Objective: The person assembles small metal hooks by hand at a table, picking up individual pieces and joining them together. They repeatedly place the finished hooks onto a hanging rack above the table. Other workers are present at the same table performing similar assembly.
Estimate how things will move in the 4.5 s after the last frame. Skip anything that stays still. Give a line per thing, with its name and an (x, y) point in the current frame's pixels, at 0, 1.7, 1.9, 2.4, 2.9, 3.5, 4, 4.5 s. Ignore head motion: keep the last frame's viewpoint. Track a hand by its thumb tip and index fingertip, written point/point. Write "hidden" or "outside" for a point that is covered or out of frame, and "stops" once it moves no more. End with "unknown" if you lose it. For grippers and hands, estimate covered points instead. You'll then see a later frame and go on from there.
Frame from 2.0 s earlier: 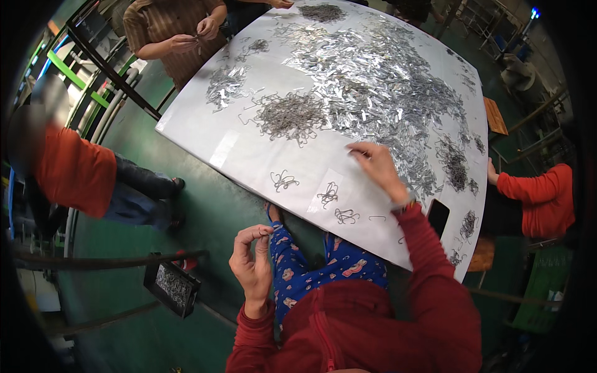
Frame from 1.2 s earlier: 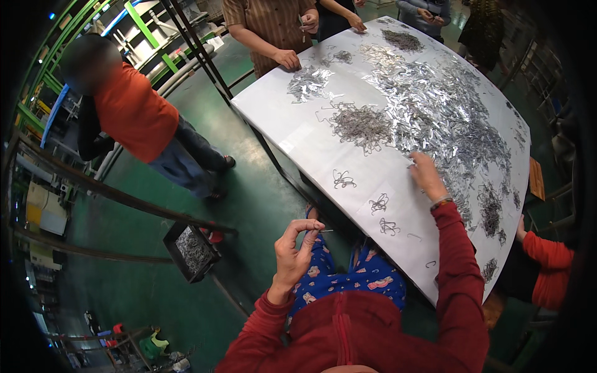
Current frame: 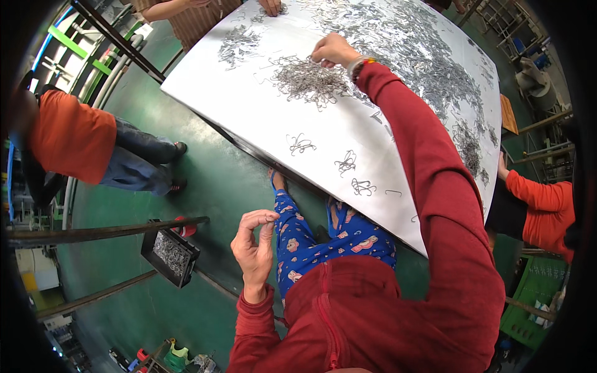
bunch of joined metal hooks and strips: (277, 217) (295, 227) (297, 225) (309, 203) (310, 222) (304, 252) (310, 270) (315, 277)
bent wire hook: hidden hidden hidden hidden hidden (285, 64) (376, 170) (343, 111)
flat metal strip: hidden (371, 112) (350, 135) (309, 198) hidden hidden hidden hidden
left hand: (271, 221)/(268, 219) (286, 227)/(285, 225) (290, 226)/(290, 223) (304, 210)/(303, 205) (280, 129)/(281, 120) (284, 70)/(283, 68) (364, 171)/(365, 167) (326, 116)/(327, 114)
right hand: (314, 60)/(313, 58) (377, 116)/(371, 108) (353, 139)/(349, 134) (314, 203)/(310, 191) (314, 224)/(309, 217) (310, 257)/(305, 251) (316, 275)/(313, 270) (322, 279)/(318, 276)

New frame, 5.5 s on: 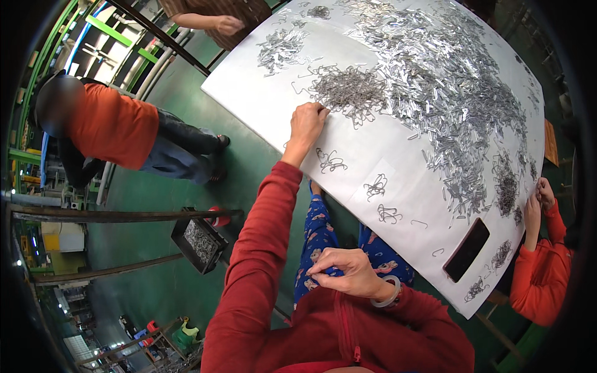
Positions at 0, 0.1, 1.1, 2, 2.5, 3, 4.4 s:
bunch of joined metal hooks and strips: (310, 274) (310, 273) (310, 268) (316, 264) (326, 236) (322, 225) (334, 222)
bent wire hook: hidden hidden hidden (325, 103) (308, 172) (321, 223) hidden
left hand: (325, 113)/(324, 111) (330, 109)/(329, 107) (311, 97)/(315, 95) (327, 114)/(326, 112) (306, 180)/(306, 177) (321, 227)/(320, 224) (328, 223)/(327, 219)
right hand: (316, 276)/(310, 271) (317, 274)/(311, 270) (319, 272)/(311, 267) (323, 268)/(316, 263) (330, 237)/(326, 231) (331, 234)/(327, 224) (342, 205)/(339, 190)

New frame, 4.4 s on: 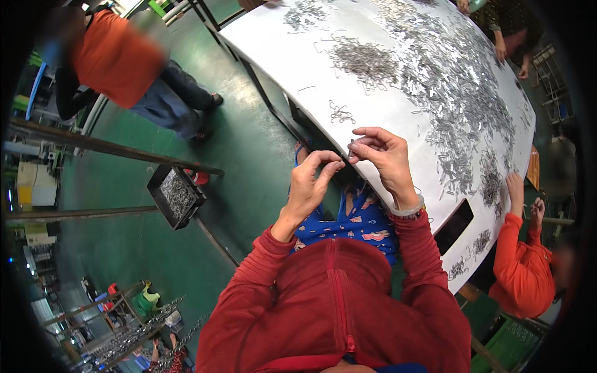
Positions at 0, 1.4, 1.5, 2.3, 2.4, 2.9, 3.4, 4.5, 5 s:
bunch of joined metal hooks and strips: (343, 163) (338, 162) (339, 161) (340, 148) (334, 147) (306, 152) (322, 163) (340, 160) (332, 156)
flat metal strip: hidden hidden hidden hidden hidden hidden (413, 104) (344, 150) hidden
left hand: (337, 163)/(337, 159) (329, 77)/(328, 75) (330, 85)/(329, 82) (332, 150)/(332, 146) (325, 149)/(325, 146) (300, 155)/(300, 152) (315, 163)/(314, 161) (336, 165)/(335, 161) (322, 157)/(320, 147)
right hand: (355, 146)/(353, 133) (342, 164)/(339, 158) (343, 163)/(341, 157) (362, 106)/(361, 93) (346, 79)/(344, 64) (335, 85)/(327, 61) (412, 111)/(408, 105) (349, 155)/(348, 144) (339, 155)/(338, 147)

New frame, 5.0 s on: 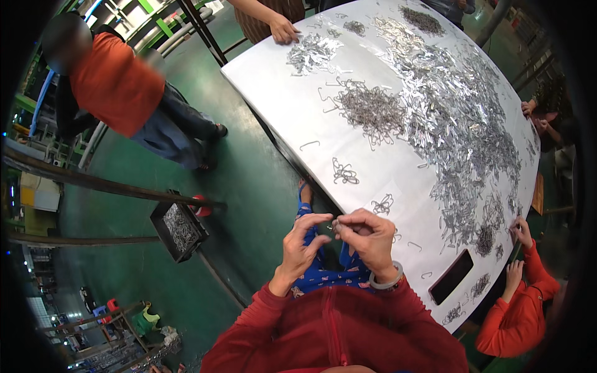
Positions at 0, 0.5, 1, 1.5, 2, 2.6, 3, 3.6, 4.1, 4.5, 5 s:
bunch of joined metal hooks and strips: (333, 227) (333, 231) (336, 237) (349, 235) (337, 236) (336, 225) (332, 241) (334, 242) (340, 241) (351, 235) (350, 234)
flat metal strip: hidden hidden hidden hidden hidden hidden hidden hidden (418, 166) (361, 215) (352, 230)
left hand: (323, 225)/(321, 215) (330, 109)/(328, 107) (329, 202)/(330, 198) (342, 236)/(343, 230) (327, 234)/(328, 232) (333, 231)/(332, 222) (318, 240)/(320, 237) (323, 241)/(323, 238) (330, 241)/(331, 237) (344, 235)/(344, 232) (344, 238)/(344, 234)
right hand: (340, 227)/(339, 220) (336, 235)/(335, 226) (345, 233)/(345, 227) (352, 234)/(351, 228) (421, 151)/(419, 146) (421, 143)/(417, 138) (424, 165)/(423, 159) (420, 173)/(417, 172) (421, 179)/(419, 175) (368, 214)/(366, 206) (356, 231)/(355, 223)

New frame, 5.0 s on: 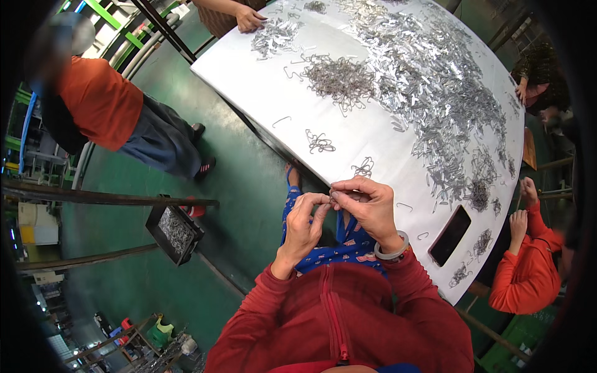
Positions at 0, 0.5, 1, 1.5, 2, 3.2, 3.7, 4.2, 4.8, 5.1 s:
bunch of joined metal hooks and strips: (332, 200) (321, 205) (317, 211) (320, 211) (322, 203) (309, 196) (298, 202) (307, 207) (317, 218) (313, 214)
bent wire hook: hidden hidden (333, 92) (314, 141) (320, 201) hidden hidden hidden hidden hidden
left hand: (328, 206)/(326, 202) (305, 168)/(305, 161) (331, 100)/(331, 98) (311, 147)/(309, 143) (320, 209)/(320, 204) (304, 196)/(302, 193) (288, 204)/(289, 201) (299, 208)/(299, 205) (312, 218)/(310, 216) (306, 214)/(305, 212)
right hand: (336, 195)/(333, 187) (325, 208)/(321, 201) (321, 215)/(316, 209) (323, 213)/(319, 205) (329, 207)/(326, 197) (324, 98)/(320, 96) (327, 127)/(325, 124) (397, 120)/(393, 118) (402, 136)/(396, 129) (397, 137)/(393, 131)

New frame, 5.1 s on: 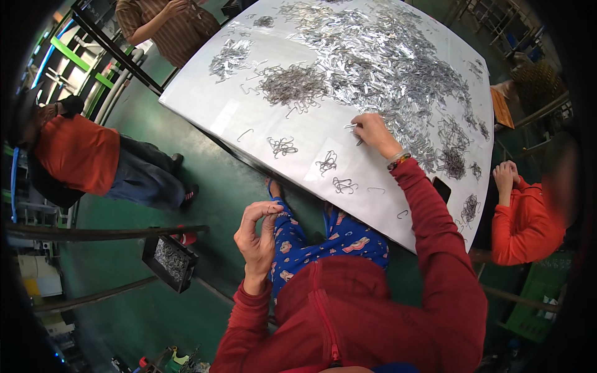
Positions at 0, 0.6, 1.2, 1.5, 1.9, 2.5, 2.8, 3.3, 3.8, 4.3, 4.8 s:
bunch of joined metal hooks and strips: (281, 211) (301, 203) (298, 201) (295, 205) (291, 210) (291, 205) (302, 203) (304, 211) (302, 208) (307, 197) (302, 192)
flat metal strip: (351, 126) (298, 185) hidden hidden hidden hidden hidden hidden hidden hidden hidden
flat metal strip: hidden (350, 126) (350, 126) (350, 126) (350, 126) (350, 126) (350, 126) (347, 126) (351, 122) (305, 182) (301, 187)
left hand: (275, 211)/(273, 210) (296, 206)/(294, 202) (291, 207)/(288, 196) (280, 127)/(278, 126) (289, 119)/(287, 116) (292, 208)/(288, 204) (292, 204)/(292, 203) (298, 213)/(298, 212) (297, 210)/(298, 207) (303, 203)/(302, 199) (298, 200)/(296, 197)
right hand: (357, 127)/(352, 122) (304, 182)/(298, 174) (301, 201)/(298, 193) (300, 209)/(294, 202) (296, 213)/(290, 205) (300, 211)/(294, 201) (315, 197)/(307, 186) (352, 131)/(348, 128) (352, 135)/(353, 134) (311, 181)/(306, 175) (306, 192)/(302, 181)

